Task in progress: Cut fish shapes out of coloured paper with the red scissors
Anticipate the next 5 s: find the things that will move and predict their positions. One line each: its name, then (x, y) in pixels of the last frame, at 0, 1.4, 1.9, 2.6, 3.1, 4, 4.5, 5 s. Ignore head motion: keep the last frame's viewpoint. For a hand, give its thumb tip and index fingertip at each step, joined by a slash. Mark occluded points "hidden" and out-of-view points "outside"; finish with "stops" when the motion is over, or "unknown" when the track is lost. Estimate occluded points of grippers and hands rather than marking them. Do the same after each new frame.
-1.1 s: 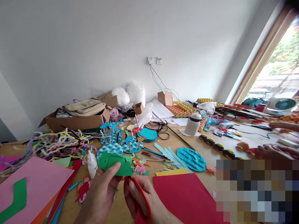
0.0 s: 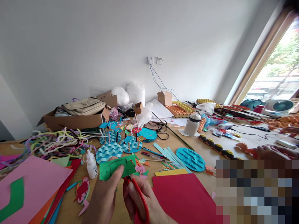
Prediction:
green paper piece with fish outline: (118, 167) hidden (113, 166) (111, 165) (109, 167) stops
right hand: (129, 181)/(125, 198) (128, 179)/(132, 196) (127, 182)/(132, 194) (132, 188)/(135, 194) (130, 187)/(138, 195) (129, 188)/(138, 198) (128, 188)/(140, 196) (129, 188)/(139, 195)

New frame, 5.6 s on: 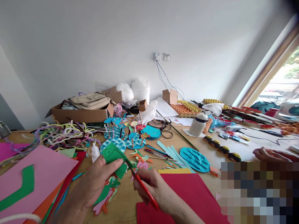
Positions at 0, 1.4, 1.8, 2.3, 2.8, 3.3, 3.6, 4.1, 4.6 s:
right hand: (134, 183)/(140, 191) (131, 177)/(135, 189) (131, 178)/(136, 189) (132, 180)/(137, 189) (132, 180)/(138, 190) (131, 180)/(139, 190) (132, 183)/(139, 191) stops

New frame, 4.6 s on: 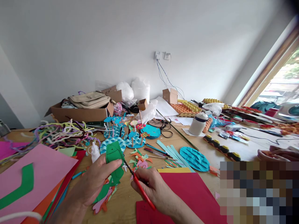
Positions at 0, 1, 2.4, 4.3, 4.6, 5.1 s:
left hand: (125, 160)/(126, 158) (126, 157)/(122, 168) (125, 158)/(123, 161) (124, 159)/(122, 160) (125, 158)/(124, 160) (126, 158)/(128, 157)
right hand: (131, 182)/(141, 190) (131, 176)/(134, 189) (129, 179)/(137, 189) stops

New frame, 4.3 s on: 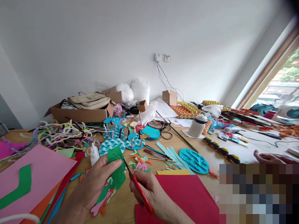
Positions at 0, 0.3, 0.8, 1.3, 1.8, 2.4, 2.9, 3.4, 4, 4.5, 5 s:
green paper piece with fish outline: (117, 167) (116, 167) (117, 168) (117, 167) (119, 168) (120, 168) (120, 169) (120, 169) (120, 170) (118, 171) (116, 173)
left hand: (124, 161)/(121, 162) (124, 160)/(124, 161) (126, 160)/(127, 159) (126, 160)/(128, 156) (126, 159)/(128, 157) (126, 159)/(127, 159) (127, 160)/(129, 159) (127, 159)/(128, 158) (128, 159)/(130, 159) stops

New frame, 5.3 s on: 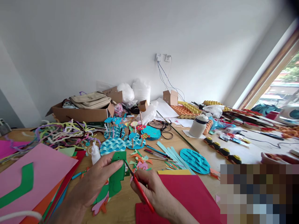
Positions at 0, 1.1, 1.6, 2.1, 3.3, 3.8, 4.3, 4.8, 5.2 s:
green paper piece with fish outline: (117, 172) (116, 173) (118, 173) (119, 173) (124, 173) (124, 173) (122, 175) stops
left hand: (127, 160)/(128, 163) (126, 160)/(129, 158) (127, 160)/(130, 159) (128, 159)/(132, 155) (127, 158)/(130, 154) (131, 159)/(132, 156) (128, 159)/(131, 156) (129, 161)/(130, 154) (130, 160)/(130, 161)

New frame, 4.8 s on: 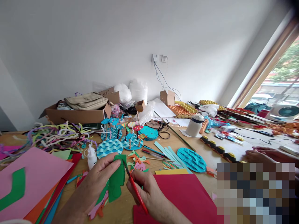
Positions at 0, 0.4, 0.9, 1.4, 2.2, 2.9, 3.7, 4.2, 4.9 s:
red scissors: (133, 184) (133, 184) (133, 184) (133, 184) (133, 184) (148, 163) (137, 148) (144, 145) (141, 161)
green paper piece with fish outline: (116, 177) (116, 178) (116, 179) (115, 180) (117, 179) (117, 174) (122, 173) (114, 157) (103, 155)
left hand: (125, 163)/(127, 155) (126, 162)/(126, 163) (126, 161)/(124, 165) (125, 162)/(123, 169) (126, 161)/(126, 164) (125, 160)/(122, 165) (123, 162)/(120, 158) (131, 155)/(131, 157) (121, 147)/(123, 153)
right hand: (127, 181)/(135, 192) (128, 180)/(136, 191) (127, 181)/(135, 191) (127, 180)/(136, 191) (127, 180)/(135, 191) (140, 160)/(144, 167) (131, 158)/(134, 153) (132, 149)/(137, 148) (135, 156)/(137, 167)

